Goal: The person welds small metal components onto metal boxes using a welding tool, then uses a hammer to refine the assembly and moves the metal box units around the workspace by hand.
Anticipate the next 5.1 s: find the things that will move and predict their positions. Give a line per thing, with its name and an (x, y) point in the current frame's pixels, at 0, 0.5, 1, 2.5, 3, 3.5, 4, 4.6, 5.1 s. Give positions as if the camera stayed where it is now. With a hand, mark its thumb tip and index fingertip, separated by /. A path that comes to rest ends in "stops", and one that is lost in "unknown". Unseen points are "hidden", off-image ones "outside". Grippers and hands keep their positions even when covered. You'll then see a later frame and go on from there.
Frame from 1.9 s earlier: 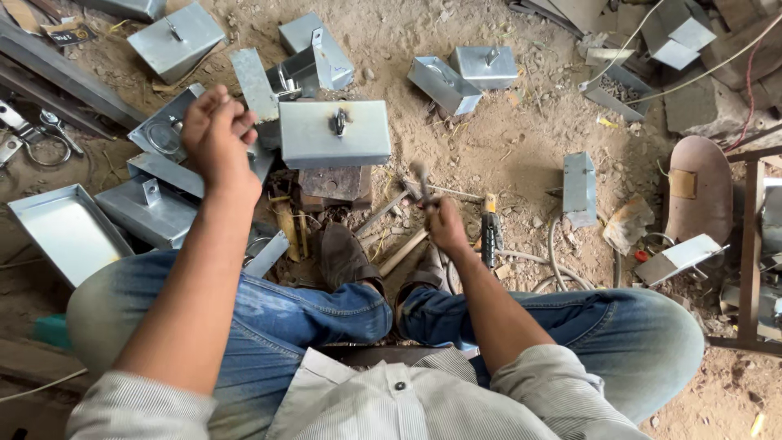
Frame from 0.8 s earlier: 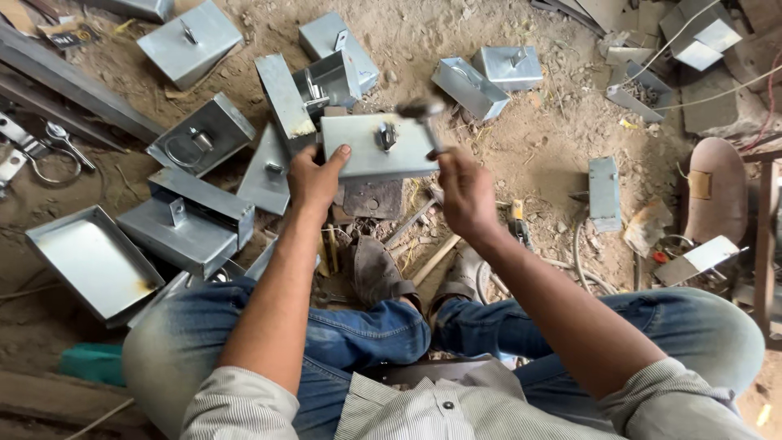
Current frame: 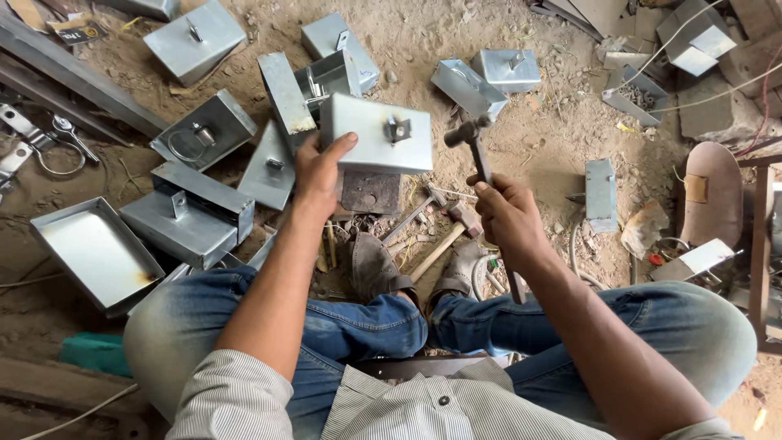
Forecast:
galvanized metal box with welded tab and inner ring: (379, 137) (380, 152) (372, 152) (348, 129) (353, 143) (355, 142) (355, 141) (355, 146) (373, 144)
ball-peen hammer with metal handle: (480, 163) (470, 143) (478, 148) (461, 150) (621, 170) (496, 162) (416, 192) (421, 176) (439, 166)
left hand: (354, 141)/(346, 130) (382, 174)/(377, 128) (369, 178)/(362, 125) (328, 118)/(322, 107) (349, 150)/(338, 143) (357, 153)/(341, 154) (354, 152)/(341, 154) (357, 159)/(348, 157) (348, 164)/(348, 168)
right hand: (481, 185)/(470, 189) (485, 168)/(473, 184) (493, 175)/(483, 202) (469, 171)/(468, 203) (570, 199)/(527, 200) (482, 182)/(471, 203) (428, 203)/(438, 229) (438, 198)/(445, 219) (453, 181)/(453, 205)

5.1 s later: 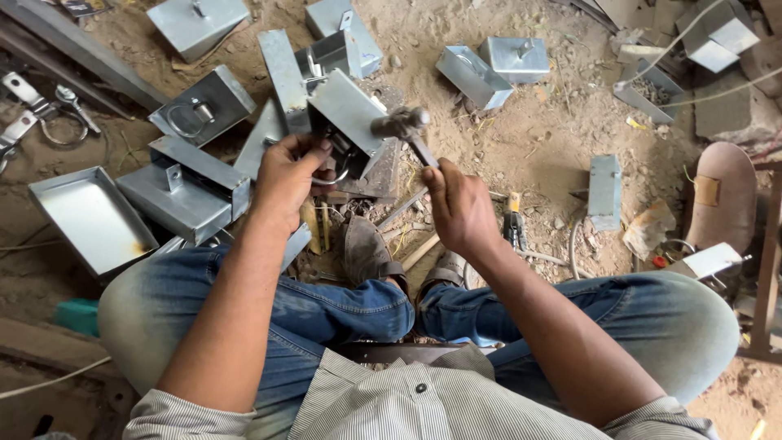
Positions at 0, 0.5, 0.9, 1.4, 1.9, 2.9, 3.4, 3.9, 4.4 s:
galvanized metal box with welded tab and inner ring: (349, 122) (378, 124) (380, 143) (369, 131) (355, 127) (367, 121) (365, 125) stops
ball-peen hammer with metal handle: (419, 149) (465, 140) (465, 171) (458, 186) (454, 188) (603, 99) (503, 124) (433, 129) (430, 126)
left hand: (329, 143)/(329, 148) (342, 148)/(339, 143) (366, 118)/(378, 114) (340, 98)/(336, 78) (318, 115)/(292, 119) (363, 118)/(362, 84) (341, 110)/(344, 111) (347, 123)/(349, 95) (347, 122)/(345, 104)
right hand: (430, 165)/(432, 190) (471, 156)/(463, 186) (473, 182)/(464, 210) (459, 201)/(464, 221) (448, 203)/(457, 225) (598, 154)/(560, 161) (496, 146)/(477, 164) (449, 138)/(443, 164) (439, 141)/(437, 169)

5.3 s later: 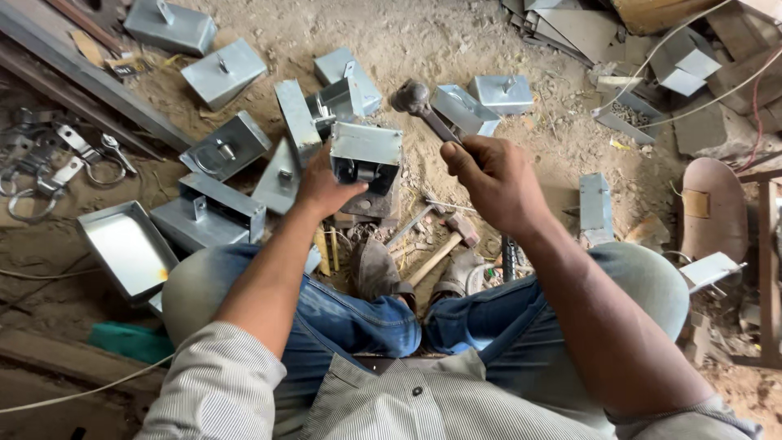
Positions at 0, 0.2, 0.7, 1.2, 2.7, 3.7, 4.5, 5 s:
galvanized metal box with welded tab and inner ring: (365, 156) (374, 154) (378, 151) (373, 149) (385, 157) (382, 157) (389, 154) (381, 158)
ball-peen hammer with metal handle: (439, 127) (407, 143) (420, 101) (404, 136) (448, 99) (447, 134) (436, 146) (442, 168)
left hand: (366, 189)/(336, 135) (370, 167)/(349, 149) (375, 173)/(339, 135) (363, 159)/(332, 134) (380, 170)/(345, 141) (406, 197)/(359, 164) (402, 205)/(370, 173) (366, 207)/(363, 205)
right hand: (447, 147)/(459, 179) (423, 163)/(432, 196) (436, 129)/(442, 160) (420, 158)/(420, 178) (457, 117)/(462, 150) (426, 177)/(440, 151) (412, 177)/(425, 156) (438, 189)/(443, 173)

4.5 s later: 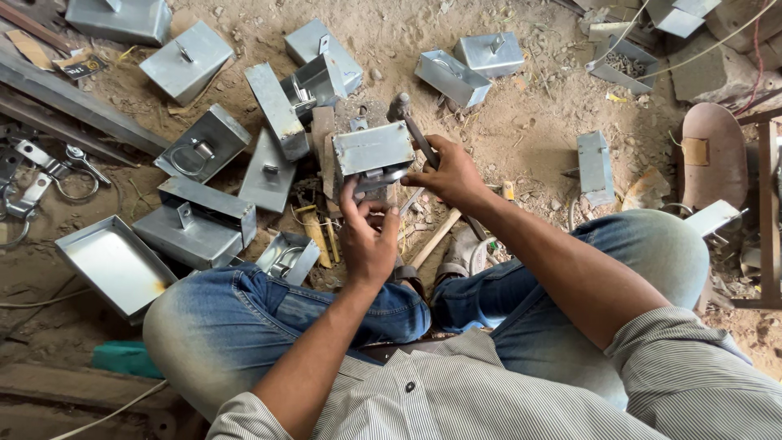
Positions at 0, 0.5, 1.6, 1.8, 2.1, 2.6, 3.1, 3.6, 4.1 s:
galvanized metal box with welded tab and inner ring: (373, 156) (364, 162) (354, 173) (346, 165) (349, 133) (358, 127) (340, 141) stops
ball-peen hammer with metal handle: (424, 147) (433, 163) (447, 282) stops
left hand: (393, 211)/(354, 180) (353, 219)/(350, 216) (395, 182)/(385, 170) (373, 164)/(369, 157) (372, 131)/(361, 135) (303, 126)/(304, 107) (270, 129)/(275, 118) (269, 130)/(274, 133) (278, 137)/(292, 143)
right hand: (401, 180)/(413, 152) (430, 184)/(435, 165) (434, 282)/(421, 267) (430, 281)/(417, 263) (417, 273)/(402, 252) (421, 269)/(403, 247) (421, 274)/(406, 252) (421, 265)/(408, 245) (384, 191)/(398, 102)

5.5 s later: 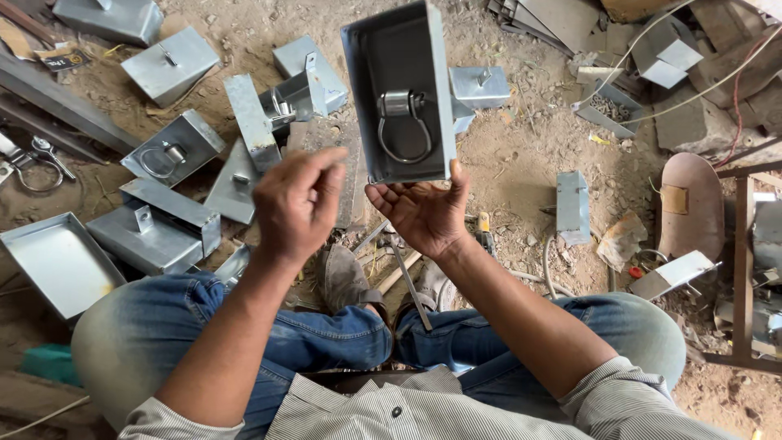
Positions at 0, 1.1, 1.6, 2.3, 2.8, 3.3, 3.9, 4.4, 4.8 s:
galvanized metal box with welded tab and inner ring: (398, 95) (368, 101) (331, 146) (334, 140) (320, 170) (334, 160) (314, 190) stops
left hand: (341, 164)/(344, 156) (402, 212)/(395, 184) (287, 126)/(224, 83) (202, 105)/(170, 79) (215, 124)/(195, 102) (213, 133)/(196, 112) (118, 244)/(105, 240) (210, 224)/(195, 213) (114, 222)/(98, 220)
right hand: (461, 161)/(384, 165) (450, 168)/(387, 159) (431, 196)/(370, 179) (402, 173)/(405, 151) (378, 198)/(382, 134) (378, 198)/(384, 131) (368, 190)/(379, 102) (459, 278)/(415, 207) (446, 290)/(417, 226)

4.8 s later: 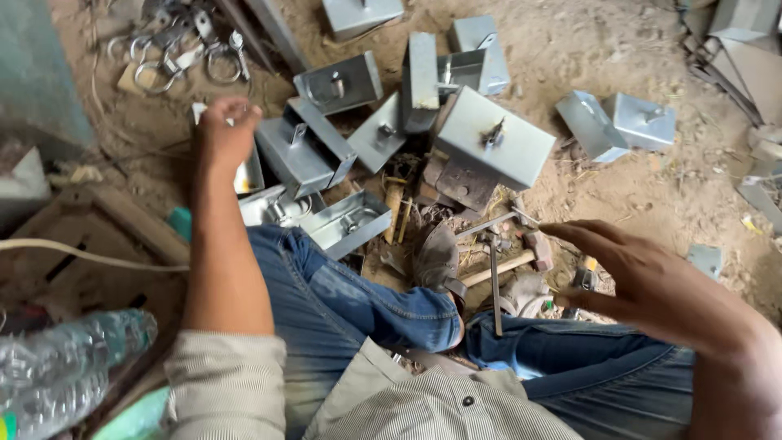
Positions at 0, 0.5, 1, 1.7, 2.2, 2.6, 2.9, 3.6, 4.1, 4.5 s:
galvanized metal box with tab and inner ring: (293, 154) (283, 153) (290, 142) (341, 122) stops
galvanized metal box with tab and inner ring: (346, 225) (346, 225) (346, 225) (346, 225) (346, 225) (341, 222) (345, 206) (333, 68) (237, 75) (237, 75)
left hand: (258, 109)/(245, 102) (299, 158)/(256, 155) (303, 141)/(287, 141) (325, 103)/(320, 81) (305, 229)/(293, 216) (296, 211)/(298, 200) (317, 180)/(320, 179) (275, 71)/(277, 73) (253, 138)/(259, 139) (284, 173)/(282, 172)
right hand: (556, 303)/(545, 227) (535, 302)/(523, 229) (525, 314)/(512, 240) (528, 315)/(512, 244) (527, 307)/(510, 235) (526, 303)/(507, 234) (525, 306)/(508, 233) (531, 301)/(515, 231) (527, 311)/(513, 239) (527, 337)/(509, 264)

